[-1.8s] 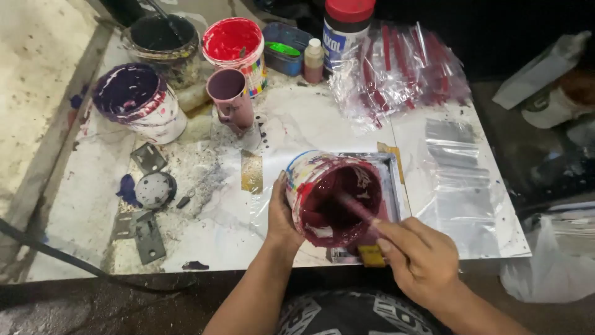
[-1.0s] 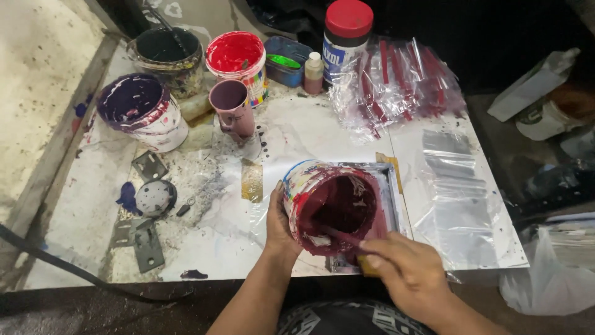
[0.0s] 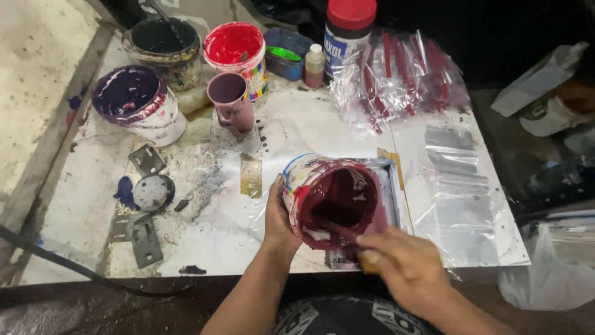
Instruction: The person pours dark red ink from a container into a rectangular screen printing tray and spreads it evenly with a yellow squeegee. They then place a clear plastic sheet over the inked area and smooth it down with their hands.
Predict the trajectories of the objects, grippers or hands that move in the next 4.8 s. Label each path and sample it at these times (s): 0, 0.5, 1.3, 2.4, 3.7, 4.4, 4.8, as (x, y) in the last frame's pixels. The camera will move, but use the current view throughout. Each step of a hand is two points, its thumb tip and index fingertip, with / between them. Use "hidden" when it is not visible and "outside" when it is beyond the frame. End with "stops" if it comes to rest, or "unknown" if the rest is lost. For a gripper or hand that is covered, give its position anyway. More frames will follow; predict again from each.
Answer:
ink-coated stirring stick: (348, 234) (362, 225) (357, 217) (368, 211) (360, 229) (352, 233) (373, 216)
right hand: (370, 254)/(360, 242) (373, 241)/(369, 234) (377, 238)/(368, 222) (376, 232)/(375, 223) (369, 246)/(370, 242) (380, 253)/(367, 240) (385, 233)/(383, 223)

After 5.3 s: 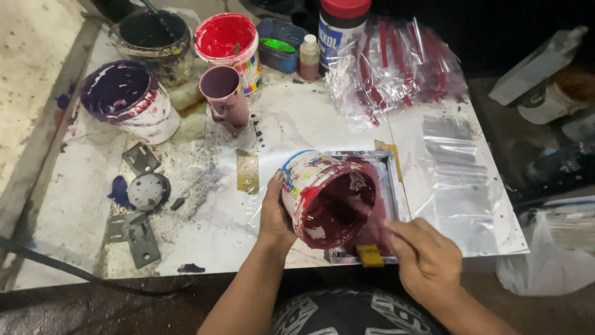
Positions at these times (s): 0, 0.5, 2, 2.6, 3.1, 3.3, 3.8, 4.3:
white tub of dark red ink: (329, 198) (331, 199) (324, 201) (329, 177) (325, 177) (330, 182) (325, 178) (301, 176)
ink-coated stirring stick: (374, 219) (372, 213) (358, 229) (383, 192) (382, 201) (382, 195) (399, 189) (421, 180)
left hand: (281, 171)/(300, 169) (283, 173)/(301, 171) (280, 175)/(301, 171) (280, 157)/(299, 152) (276, 160)/(295, 153) (280, 161)/(304, 156) (278, 164)/(299, 158) (256, 171)/(277, 162)
right hand: (394, 235)/(386, 223) (385, 233)/(381, 220) (371, 245)/(363, 234) (437, 216)/(426, 206) (435, 212)/(422, 209) (420, 217)/(408, 208) (469, 201)/(455, 202) (495, 200)/(491, 213)

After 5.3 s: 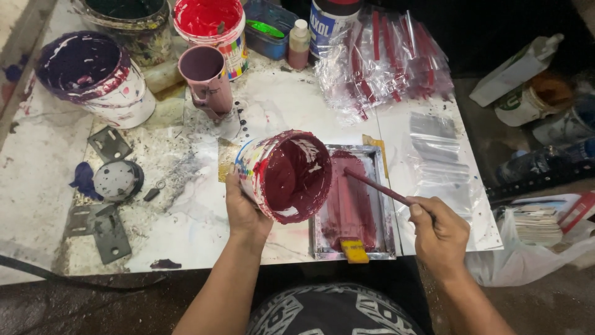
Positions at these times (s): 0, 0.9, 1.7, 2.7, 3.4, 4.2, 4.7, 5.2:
white tub of dark red ink: (284, 176) (285, 178) (284, 179) (285, 178) (305, 179) (306, 178) (306, 177) (278, 173)
ink-coated stirring stick: (384, 190) (379, 194) (380, 194) (389, 192) (374, 198) (384, 186) (389, 180) (394, 177)
left hand: (235, 166)/(257, 156) (237, 170)/(256, 160) (233, 171)/(256, 159) (236, 169)/(256, 157) (256, 164)/(277, 159) (259, 166)/(278, 161) (259, 167)/(279, 161) (229, 170)/(250, 159)
right hand: (415, 202)/(406, 200) (402, 208)/(395, 206) (402, 216)/(398, 207) (420, 215)/(412, 207) (428, 220)/(418, 211) (440, 196)/(429, 196) (441, 193)/(431, 191) (451, 195)/(444, 190)

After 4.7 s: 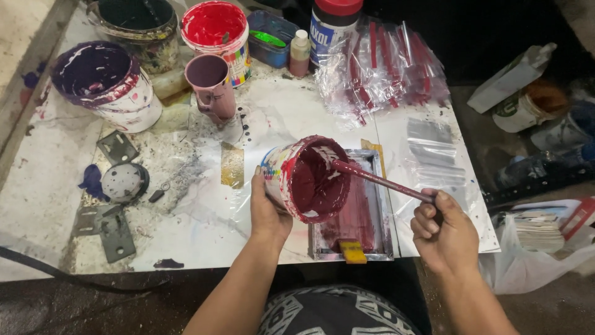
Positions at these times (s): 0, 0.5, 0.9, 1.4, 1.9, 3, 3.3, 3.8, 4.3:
white tub of dark red ink: (306, 179) (279, 173) (276, 173) (276, 175) (278, 176) (291, 144) (294, 108) (295, 92) (292, 82)
ink-coated stirring stick: (387, 182) (391, 180) (386, 189) (379, 190) (380, 189) (333, 178) (338, 136) (325, 104) (323, 108)
left hand: (260, 169)/(280, 164) (231, 172)/(251, 162) (232, 173)/(251, 163) (232, 172)/(253, 161) (235, 176)/(256, 166) (244, 145)/(271, 134) (252, 120)/(281, 119) (263, 111)/(270, 116) (282, 148)/(281, 143)
right hand: (437, 194)/(427, 193) (448, 197)/(440, 192) (431, 197)/(423, 196) (408, 201)/(402, 199) (412, 202)/(405, 200) (391, 176)/(393, 139) (329, 147)/(319, 142) (335, 128)/(327, 122) (331, 134)/(326, 121)

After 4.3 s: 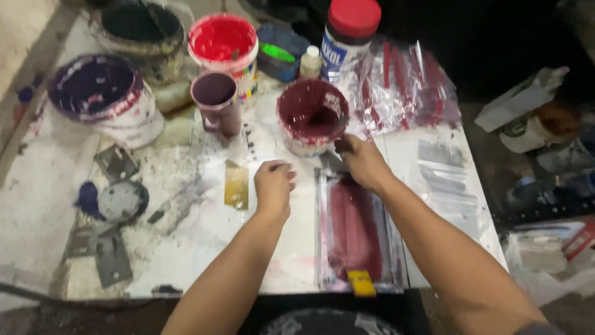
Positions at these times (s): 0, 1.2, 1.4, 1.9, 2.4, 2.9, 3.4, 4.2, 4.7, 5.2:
ink-coated stirring stick: (335, 132) (316, 103) stops
small yellow squeegee: (361, 283) (361, 283) (355, 277) (356, 280) (357, 280) (358, 280) (372, 212) (357, 231) (363, 219) (353, 190)
left hand: (288, 168)/(287, 162) (278, 253)/(281, 239) (289, 264)/(291, 249) (320, 268)/(317, 242) (337, 286)/(324, 220) (336, 289)/(325, 225) stops
right hand: (341, 156)/(335, 142) (355, 300)/(351, 276) (356, 289)/(352, 278) (356, 285)/(355, 277) (357, 282)/(355, 278) (356, 282)/(356, 279) (374, 222)/(373, 216) (361, 233)/(362, 233) (368, 226)/(368, 223) (355, 192)/(356, 189)

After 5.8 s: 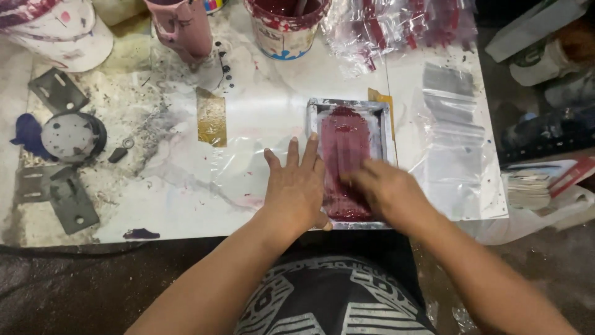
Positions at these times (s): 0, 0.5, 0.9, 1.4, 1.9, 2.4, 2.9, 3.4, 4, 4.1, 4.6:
small yellow squeegee: (351, 179) (358, 124) (353, 126) (352, 183) (359, 188) (349, 124) (350, 169) (361, 183) (351, 127) (350, 148) (357, 207)
right hand: (357, 183)/(350, 181) (360, 127)/(362, 123) (353, 130)/(353, 124) (359, 189)/(354, 186) (360, 191)/(360, 190) (348, 126)/(349, 124) (359, 173)/(356, 171) (368, 185)/(363, 180) (352, 127)/(353, 127) (355, 152)/(357, 153) (360, 216)/(357, 210)

